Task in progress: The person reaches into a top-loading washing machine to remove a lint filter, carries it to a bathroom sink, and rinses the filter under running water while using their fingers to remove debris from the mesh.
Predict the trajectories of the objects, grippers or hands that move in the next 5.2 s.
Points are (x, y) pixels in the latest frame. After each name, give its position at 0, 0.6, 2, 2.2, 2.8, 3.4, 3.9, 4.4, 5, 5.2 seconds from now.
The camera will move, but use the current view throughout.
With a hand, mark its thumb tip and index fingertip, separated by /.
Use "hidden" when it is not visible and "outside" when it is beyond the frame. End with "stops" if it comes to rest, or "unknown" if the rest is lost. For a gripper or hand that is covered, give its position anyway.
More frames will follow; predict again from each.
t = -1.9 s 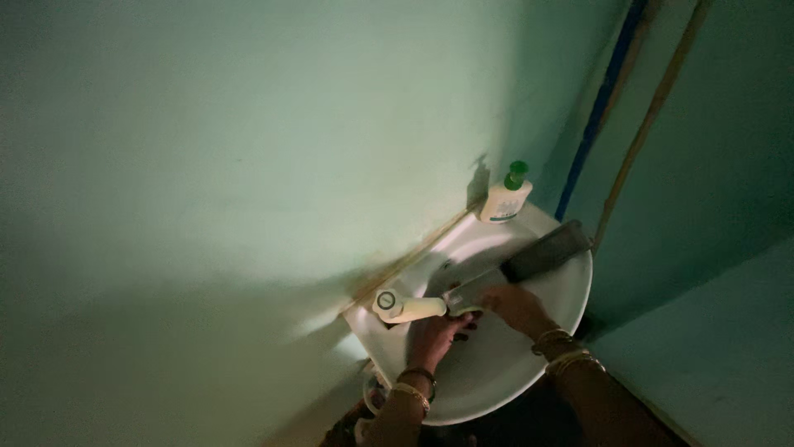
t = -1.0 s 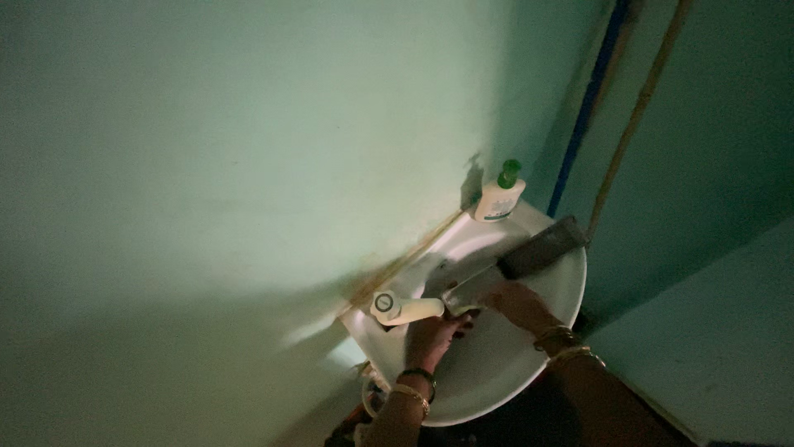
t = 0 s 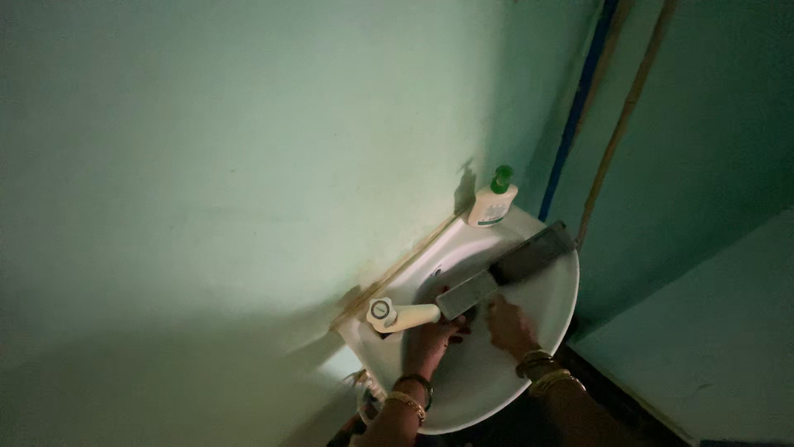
grey hinged lint filter: (499, 273) (497, 273) (488, 278) (490, 278) (510, 280) (514, 271) (502, 280) (485, 291) (475, 308) (475, 307)
light green toothbrush: (493, 302) hidden (492, 283) (479, 292) (506, 287) (539, 272) (567, 258) (541, 252) (374, 312) (368, 324)
left hand: (460, 320)/(447, 295) (462, 318)/(458, 308) (457, 314)/(445, 336) (451, 322)/(444, 336) (478, 313)/(464, 282) (492, 302)/(484, 275) (488, 318)/(474, 296) (478, 315)/(462, 294) (436, 322)/(442, 319) (428, 318)/(432, 313)
right hand: (500, 335)/(492, 308) (503, 324)/(495, 312) (492, 294)/(491, 289) (487, 300)/(487, 300) (518, 295)/(521, 289) (533, 288)/(533, 278) (577, 267)/(570, 263) (534, 255)/(544, 241) (385, 336)/(378, 303) (389, 337)/(364, 308)

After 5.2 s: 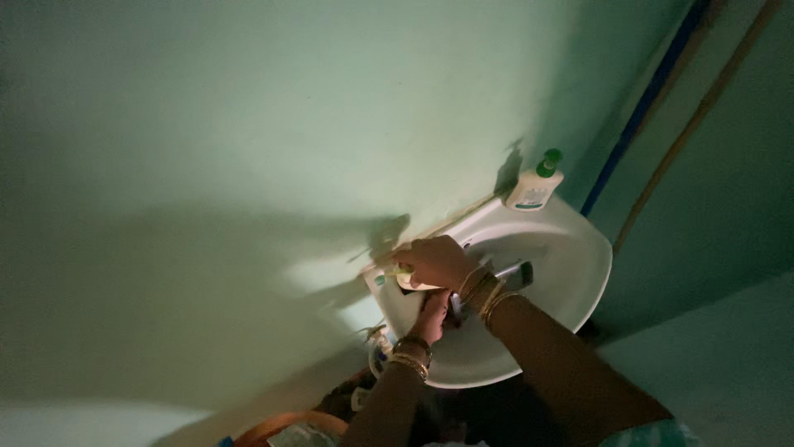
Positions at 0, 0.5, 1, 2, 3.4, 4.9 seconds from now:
grey hinged lint filter: (499, 281) (497, 274) (481, 284) (488, 287) stops
light green toothbrush: (397, 271) (396, 274) (457, 231) (484, 299) (478, 284) hidden
left hand: (452, 282)/(455, 280) (452, 281)/(462, 293) (448, 279)/(461, 281) (448, 282)/(454, 289) (447, 276)/(458, 290) (473, 298)/(471, 303)
right hand: (414, 285)/(395, 256) (411, 265)/(393, 267) (453, 245)/(449, 227) (489, 292)/(487, 288) (486, 284)/(483, 282) (485, 293)/(482, 293)

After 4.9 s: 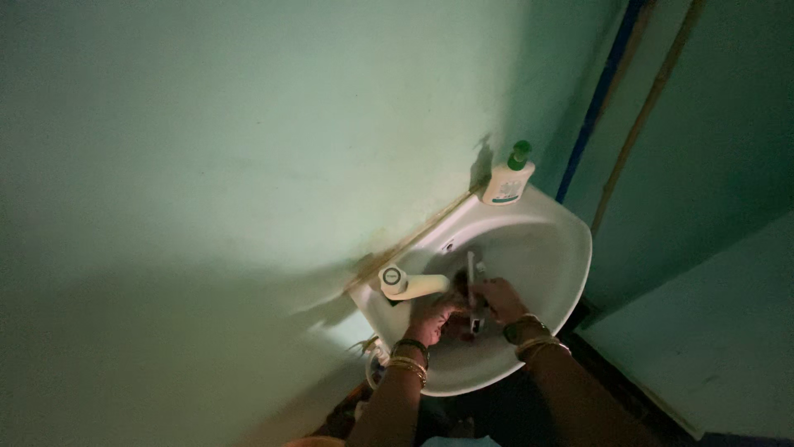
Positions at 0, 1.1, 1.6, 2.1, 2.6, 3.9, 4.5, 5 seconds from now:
grey hinged lint filter: (474, 294) (487, 268) (476, 266) (471, 281) (467, 289) (467, 294) (464, 296) (467, 272)
light green toothbrush: hidden (462, 306) hidden hidden hidden (480, 275) (471, 288) hidden
left hand: (460, 300)/(459, 306) (439, 288)/(442, 303) (458, 306)/(452, 300) (463, 314)/(449, 295) (444, 296)/(448, 308) (443, 285)/(451, 288) (451, 294)/(453, 294) (453, 296)/(451, 295)
right hand: (471, 294)/(469, 295) (452, 293)/(449, 291) (458, 294)/(458, 291) (464, 289)/(471, 301) (477, 283)/(488, 292) (482, 276)/(486, 276) (450, 295)/(442, 287) (401, 288)/(385, 266)

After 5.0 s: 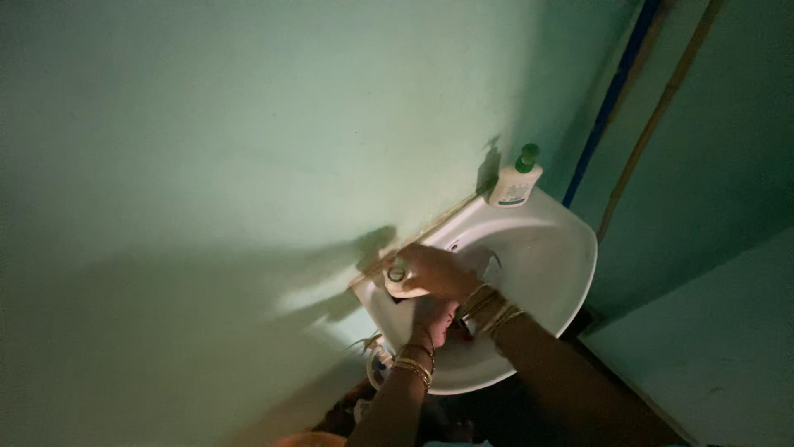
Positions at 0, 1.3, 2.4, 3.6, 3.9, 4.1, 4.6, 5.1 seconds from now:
grey hinged lint filter: (474, 273) (508, 273) (507, 250) (501, 253) (508, 257) (514, 251) (528, 247) (534, 249)
light green toothbrush: hidden (555, 262) (550, 278) (544, 282) (547, 279) (550, 279) (558, 273) (577, 281)
left hand: (458, 295)/(456, 295) (508, 304)/(486, 278) (517, 267)/(512, 239) (506, 261)/(497, 263) (519, 272)/(503, 254) (520, 278)/(507, 252) (516, 286)/(512, 241) (512, 279)/(515, 241)
right hand: (408, 284)/(393, 262) (535, 251)/(532, 258) (540, 235)/(534, 246) (532, 239)/(525, 248) (540, 238)/(531, 244) (540, 235)/(534, 247) (538, 238)/(532, 247) (563, 238)/(559, 253)

